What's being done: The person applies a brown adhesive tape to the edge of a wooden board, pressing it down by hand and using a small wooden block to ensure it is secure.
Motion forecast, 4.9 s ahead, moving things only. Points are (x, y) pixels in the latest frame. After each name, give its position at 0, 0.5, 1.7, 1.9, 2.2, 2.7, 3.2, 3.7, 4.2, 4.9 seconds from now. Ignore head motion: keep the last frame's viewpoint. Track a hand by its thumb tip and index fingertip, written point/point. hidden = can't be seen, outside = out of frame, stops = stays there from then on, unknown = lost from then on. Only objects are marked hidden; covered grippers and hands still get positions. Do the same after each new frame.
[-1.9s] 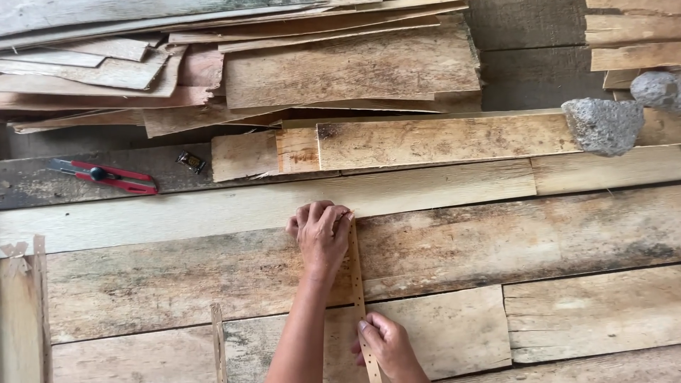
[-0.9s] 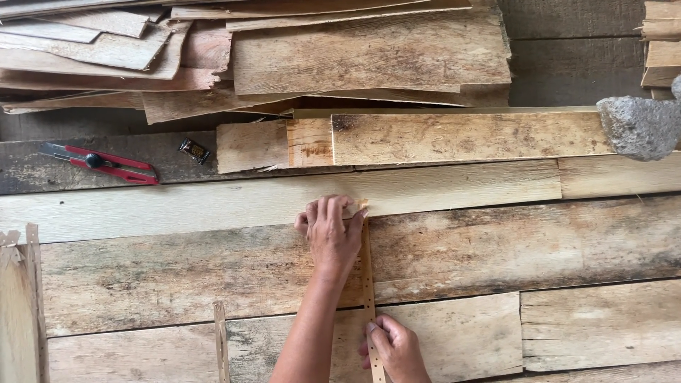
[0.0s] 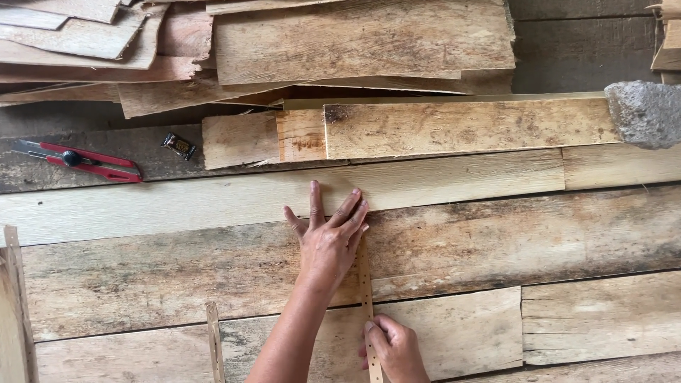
long brown perforated tape strip: (367, 306) (367, 311) (373, 363) (375, 370) (375, 369) (375, 371) (371, 374) (379, 377) (370, 380) (371, 356)
left hand: (365, 227)/(368, 204) (359, 245)/(372, 219) (371, 276)/(368, 238) (366, 281)/(372, 248) (370, 285)/(373, 247) (350, 296)/(370, 262) (373, 300)/(371, 262) (376, 323)/(372, 264) (374, 325)/(372, 262) (374, 262)/(366, 225)
right hand: (368, 325)/(364, 340) (367, 324)/(365, 340) (368, 324)/(362, 338) (367, 322)/(364, 340) (361, 321)/(363, 343) (364, 320)/(366, 347) (362, 330)/(361, 347) (366, 332)/(369, 350) (368, 341)/(371, 354) (371, 314)/(382, 302)

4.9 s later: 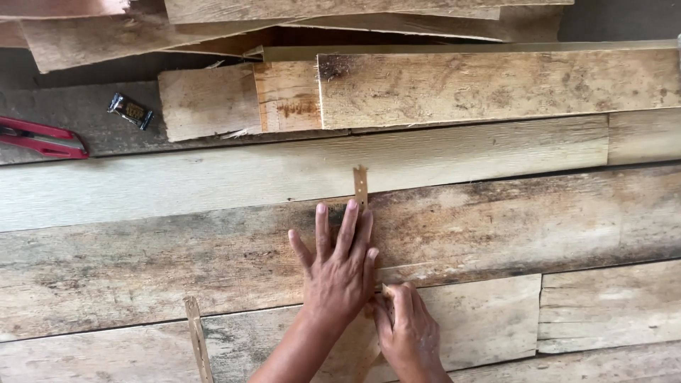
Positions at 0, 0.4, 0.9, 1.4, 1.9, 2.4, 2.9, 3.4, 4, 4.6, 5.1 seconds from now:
long brown perforated tape strip: (372, 351) (377, 355) (374, 353) (369, 353) (371, 360) (371, 360) (370, 369) outside outside outside outside
left hand: (377, 253)/(369, 210) (376, 231)/(370, 192) (357, 197)/(350, 160) (364, 198)/(365, 181) (368, 199)/(359, 167) (371, 285)/(351, 236) (373, 319)/(354, 246) outside outside outside outside
right hand: (372, 304)/(385, 292) (371, 302)/(386, 294) (371, 302)/(383, 295) (371, 301)/(381, 298) (370, 302)/(382, 297) (370, 307)/(389, 293) (367, 327)/(382, 298) outside outside outside/(463, 344) outside

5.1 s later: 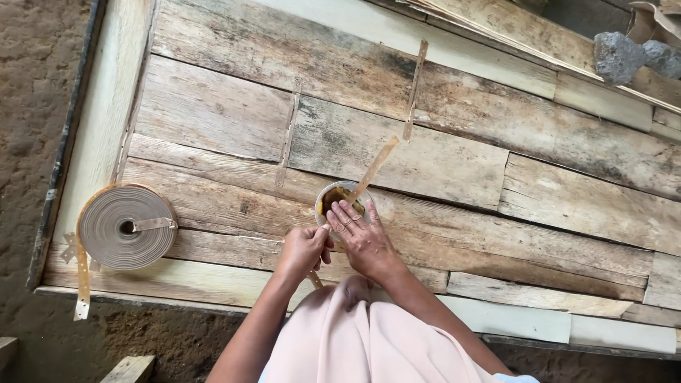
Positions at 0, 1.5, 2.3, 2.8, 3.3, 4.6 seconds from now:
long brown perforated tape strip: (360, 189) (488, 382) (494, 289) (475, 269) (477, 276) (453, 300)
left hand: (327, 229)/(333, 247) outside/(434, 382) (434, 294)/(441, 286) (437, 292)/(455, 281) (446, 294)/(462, 285) (447, 282)/(458, 267)
right hand: (350, 245)/(328, 215) (533, 371)/(530, 360) (492, 290)/(492, 289) (473, 282)/(475, 279) (475, 285)/(476, 282) (451, 307)/(445, 308)

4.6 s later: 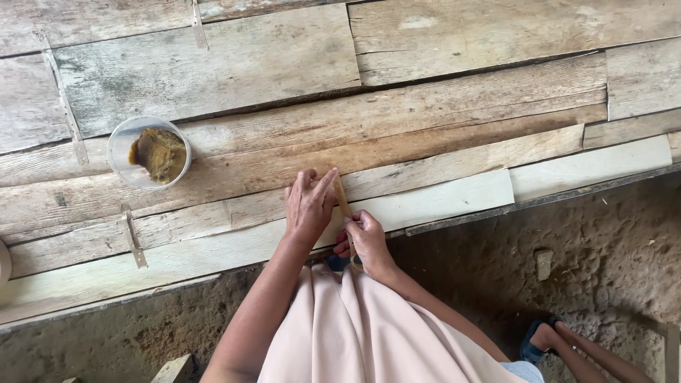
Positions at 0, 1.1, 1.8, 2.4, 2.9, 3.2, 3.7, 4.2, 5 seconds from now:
long brown perforated tape strip: (346, 211) (345, 215) (344, 215) (345, 217) (346, 216) (344, 217) (376, 178) (400, 193) (414, 203)
left hand: (332, 194)/(335, 172) (340, 176)/(333, 173) (340, 184)/(338, 164) (343, 198)/(339, 168) (349, 217)/(341, 167) (347, 219)/(341, 167) (347, 219)/(333, 165) (346, 220)/(321, 162) (353, 223)/(321, 163)
right hand: (346, 219)/(345, 222) (343, 221)/(343, 228) (342, 222)/(343, 228) (341, 223)/(342, 229) (344, 220)/(342, 227) (346, 221)/(343, 227) (356, 186)/(371, 175) (328, 181)/(363, 157) (332, 217)/(361, 182)

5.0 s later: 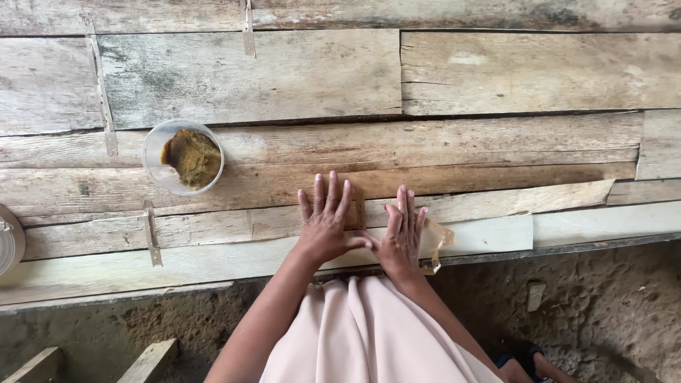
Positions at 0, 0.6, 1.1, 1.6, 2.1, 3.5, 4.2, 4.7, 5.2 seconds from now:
long brown perforated tape strip: (438, 238) (404, 217) (364, 209) (372, 244) (321, 254) (164, 151) (192, 134) (142, 202) (125, 205)
left hand: (373, 248)/(348, 183) (408, 214)/(420, 170) (361, 184)/(394, 155) (411, 210)/(417, 169) (322, 261)/(323, 225) (148, 191)/(165, 206) (155, 188)/(167, 204) (44, 219)/(67, 253) (68, 266)/(89, 247)
right hand: (353, 239)/(386, 208) (399, 224)/(403, 222) (368, 210)/(364, 213) (385, 225)/(382, 225) (331, 232)/(334, 229) (212, 110)/(208, 106) (216, 197)/(171, 169) (216, 194)/(173, 163) (193, 117)/(151, 112)

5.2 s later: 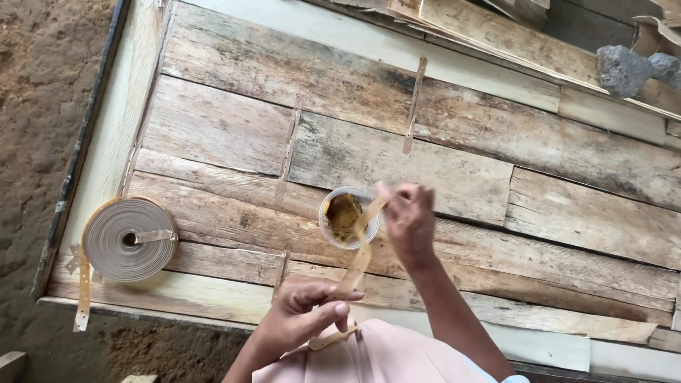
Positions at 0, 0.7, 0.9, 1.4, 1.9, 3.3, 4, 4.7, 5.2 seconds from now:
long brown perforated tape strip: (359, 261) (370, 193) (374, 182) (339, 230) (406, 245) (547, 249) (504, 210) stops
left hand: (346, 305)/(360, 294) (332, 239)/(336, 256) (334, 238)/(338, 253) (343, 244)/(350, 265) (399, 284)/(408, 255) (546, 211)/(544, 204) (514, 163)/(518, 159) stops
right hand: (388, 198)/(386, 195) (469, 173)/(494, 141) (362, 227)/(341, 213) (354, 248)/(333, 211) (449, 214)/(444, 201) (540, 263)/(536, 265) (491, 228)/(495, 230) (500, 225)/(503, 229) (501, 227)/(503, 231)

